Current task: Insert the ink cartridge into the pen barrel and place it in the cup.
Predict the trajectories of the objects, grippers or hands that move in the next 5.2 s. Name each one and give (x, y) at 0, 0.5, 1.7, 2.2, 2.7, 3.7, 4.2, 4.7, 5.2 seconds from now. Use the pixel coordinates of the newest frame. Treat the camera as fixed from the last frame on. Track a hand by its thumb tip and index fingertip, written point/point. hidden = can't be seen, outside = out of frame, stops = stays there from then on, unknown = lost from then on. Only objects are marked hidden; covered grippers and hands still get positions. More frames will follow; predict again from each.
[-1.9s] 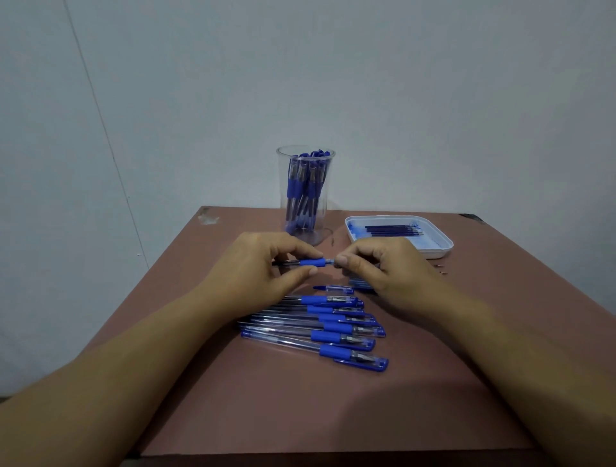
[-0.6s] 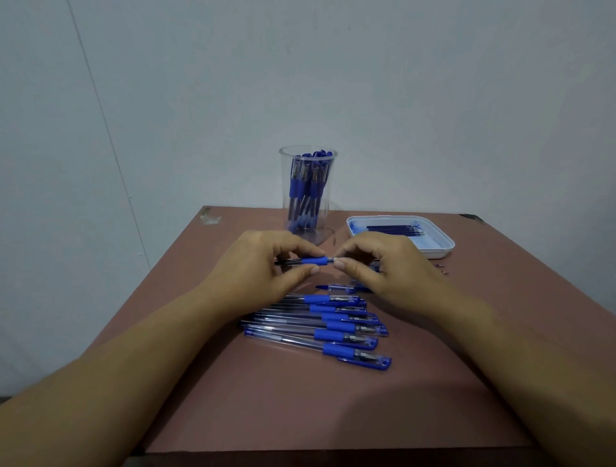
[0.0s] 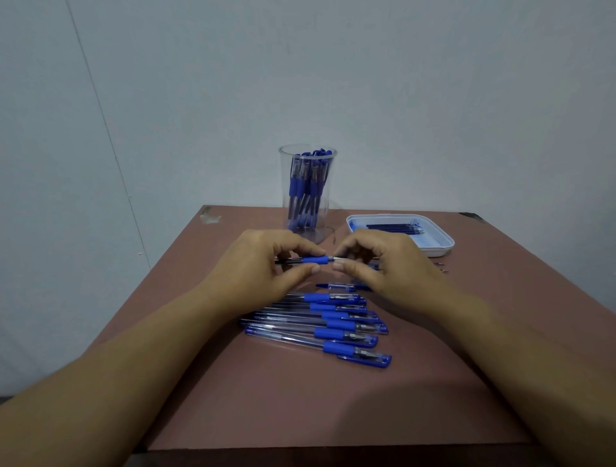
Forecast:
clear pen with blue grip: (293, 261) (293, 260) (291, 259) (295, 266) (335, 203) (335, 135) (312, 186) hidden hidden
clear pen with blue grip: (300, 298) (300, 298) (300, 298) (300, 298) (300, 298) (300, 298) (300, 298) (300, 298) (315, 297)
clear pen cap with blue clip: (338, 287) (338, 287) (335, 253) (336, 260) (388, 196) (363, 113) (323, 153) hidden hidden
left hand: (318, 267)/(326, 253) (319, 265)/(327, 251) (313, 264)/(318, 250) (313, 271)/(314, 260) (306, 239)/(294, 189) (301, 191)/(288, 150) (299, 195)/(286, 149) (337, 305)/(334, 244) (350, 348)/(342, 291)
right hand: (331, 263)/(333, 260) (329, 262)/(331, 259) (331, 256)/(327, 256) (327, 263)/(323, 262) (372, 199)/(389, 185) (352, 117)/(372, 99) (331, 152)/(326, 149) (360, 255)/(359, 244) (347, 298)/(345, 292)

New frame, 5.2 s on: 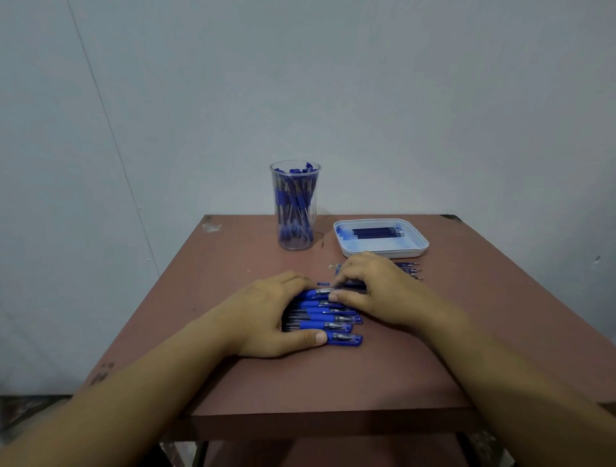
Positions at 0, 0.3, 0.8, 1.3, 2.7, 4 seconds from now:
clear pen with blue grip: (301, 295) (295, 274) (291, 270) (289, 276) (281, 267) (287, 273)
clear pen cap with blue clip: (334, 294) (332, 271) (328, 263) (323, 271) (329, 285) (329, 285)
left hand: (327, 335)/(325, 289) (317, 283)/(320, 258) (320, 272)/(317, 265) (322, 275)/(309, 274) (301, 271)/(305, 256) (311, 277)/(314, 263)
right hand: (328, 295)/(328, 290) (336, 268)/(337, 274) (329, 267)/(324, 257) (327, 270)/(325, 263) (334, 270)/(331, 265) (327, 266)/(326, 269)

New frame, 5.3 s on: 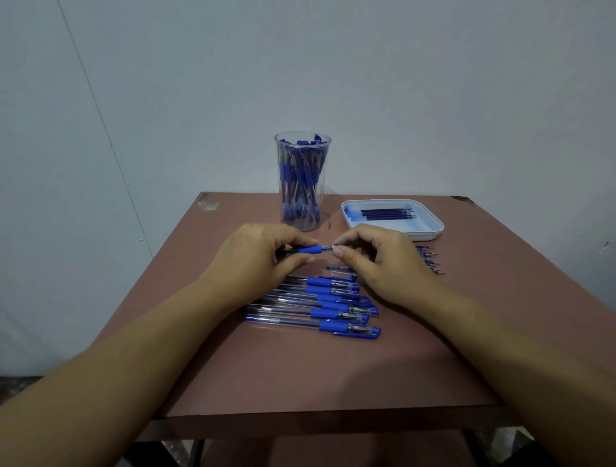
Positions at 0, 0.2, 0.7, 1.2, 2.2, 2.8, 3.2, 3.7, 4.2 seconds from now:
clear pen with blue grip: (288, 251) (279, 245) (278, 249) (286, 253) (287, 255) (275, 249) stops
silver cone pen tip: (333, 248) (344, 241) hidden hidden hidden hidden hidden hidden hidden
blue ink cartridge: hidden (319, 241) (318, 247) (330, 251) (345, 251) (381, 245) (380, 250) (384, 248) hidden
left hand: (311, 256)/(316, 241) (301, 250)/(305, 235) (302, 254)/(306, 237) (311, 259)/(316, 243) (314, 264)/(317, 240) (300, 256)/(304, 237) stops
right hand: (333, 248)/(332, 246) (342, 246)/(339, 240) (351, 264)/(341, 268) (330, 258)/(327, 245) (350, 255)/(342, 247) (382, 247)/(375, 241) (379, 252)/(373, 248) (380, 222)/(376, 218) (373, 222)/(367, 218)

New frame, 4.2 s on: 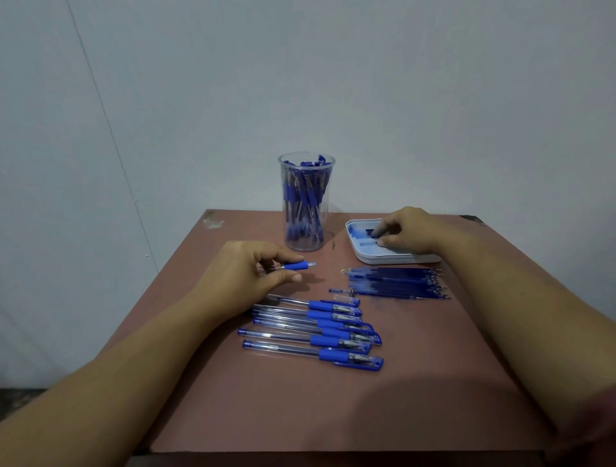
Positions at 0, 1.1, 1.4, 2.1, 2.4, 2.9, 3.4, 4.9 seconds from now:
blue ink cartridge: (377, 236) (370, 269) (362, 272) (347, 275) (345, 268) (331, 273) (297, 271) (286, 273)
right hand: (378, 242)/(371, 238) (357, 274)/(349, 271) (351, 277)/(343, 273) (343, 279)/(332, 264) (358, 270)/(360, 267) (348, 276)/(344, 274) (342, 274)/(328, 263) (333, 276)/(331, 267)

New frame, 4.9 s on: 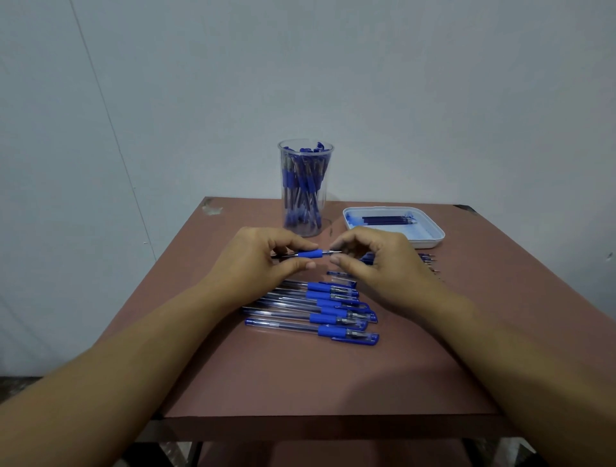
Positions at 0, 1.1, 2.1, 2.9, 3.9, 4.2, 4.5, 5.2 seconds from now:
clear pen with blue grip: (286, 255) (288, 258) (281, 251) (285, 256) (308, 242) (348, 142) (336, 128) hidden
clear pen cap with blue clip: (341, 275) (341, 275) (341, 275) (336, 254) (350, 225) (393, 126) (369, 109) hidden
silver cone pen tip: (337, 252) (331, 256) (323, 246) hidden hidden hidden hidden hidden
blue ink cartridge: (286, 255) (288, 258) (281, 251) (285, 256) (308, 242) (348, 142) (336, 128) hidden
left hand: (313, 263)/(317, 245) (315, 267)/(319, 247) (306, 257)/(310, 240) (309, 263)/(314, 247) (325, 259)/(325, 226) (288, 207)/(273, 147) (295, 193)/(284, 142) (310, 208)/(292, 157)
right hand: (331, 258)/(329, 250) (329, 257)/(326, 252) (348, 271)/(345, 263) (343, 259)/(338, 254) (341, 232)/(346, 217) (385, 128)/(413, 118) (364, 112)/(381, 103) (332, 172)/(328, 161)

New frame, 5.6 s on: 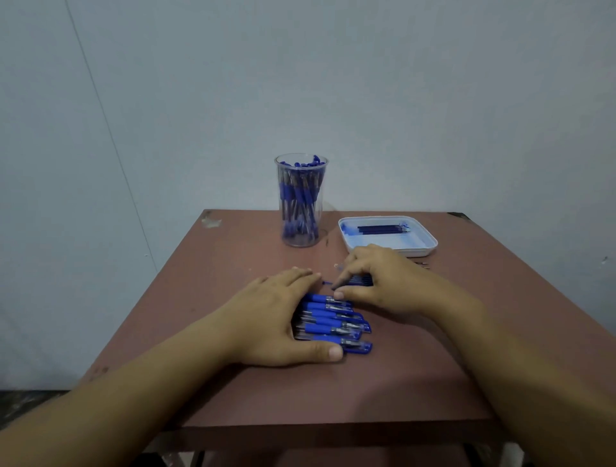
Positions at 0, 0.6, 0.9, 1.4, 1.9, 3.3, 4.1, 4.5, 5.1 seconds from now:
clear pen with blue grip: (304, 298) (306, 285) (305, 255) (300, 260) (299, 264) (285, 266) stops
clear pen cap with blue clip: (339, 303) (341, 281) (346, 251) (339, 254) (344, 250) (345, 293) stops
left hand: (339, 353)/(324, 270) (338, 320)/(320, 263) (323, 268)/(329, 243) (313, 266)/(324, 248) (306, 265)/(327, 250) (308, 273)/(317, 255) stops
right hand: (333, 295)/(331, 290) (336, 285)/(333, 276) (344, 256)/(340, 248) (334, 259)/(329, 246) (342, 254)/(342, 245) (338, 270)/(336, 265) (327, 254)/(324, 249) (324, 260)/(324, 250) (325, 260)/(325, 252)

